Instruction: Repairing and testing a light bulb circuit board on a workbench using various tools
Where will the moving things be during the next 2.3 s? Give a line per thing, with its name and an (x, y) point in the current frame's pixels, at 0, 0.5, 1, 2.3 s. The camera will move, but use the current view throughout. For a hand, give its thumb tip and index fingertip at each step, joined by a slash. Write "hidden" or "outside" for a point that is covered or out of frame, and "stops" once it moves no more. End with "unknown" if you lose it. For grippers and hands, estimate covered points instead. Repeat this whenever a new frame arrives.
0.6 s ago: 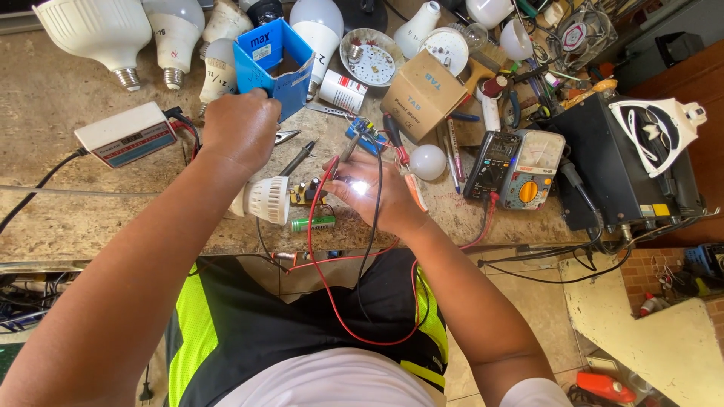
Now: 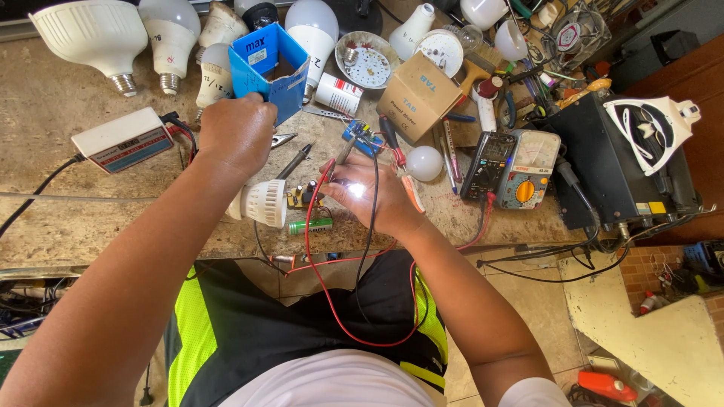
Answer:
black power plug with cord: (79, 157) (79, 157) hidden (81, 122)
red multimeter probe: (329, 170) (327, 170) (335, 177) (398, 202)
black multimeter probe: (347, 150) (347, 150) (349, 158) (455, 223)
left hand: (258, 122)/(265, 126) (258, 123)/(266, 129) (108, 75)/(85, 59) (75, 139)/(58, 138)
right hand: (322, 184)/(321, 182) (326, 187)/(325, 182) (327, 190)/(325, 187) (461, 223)/(459, 214)

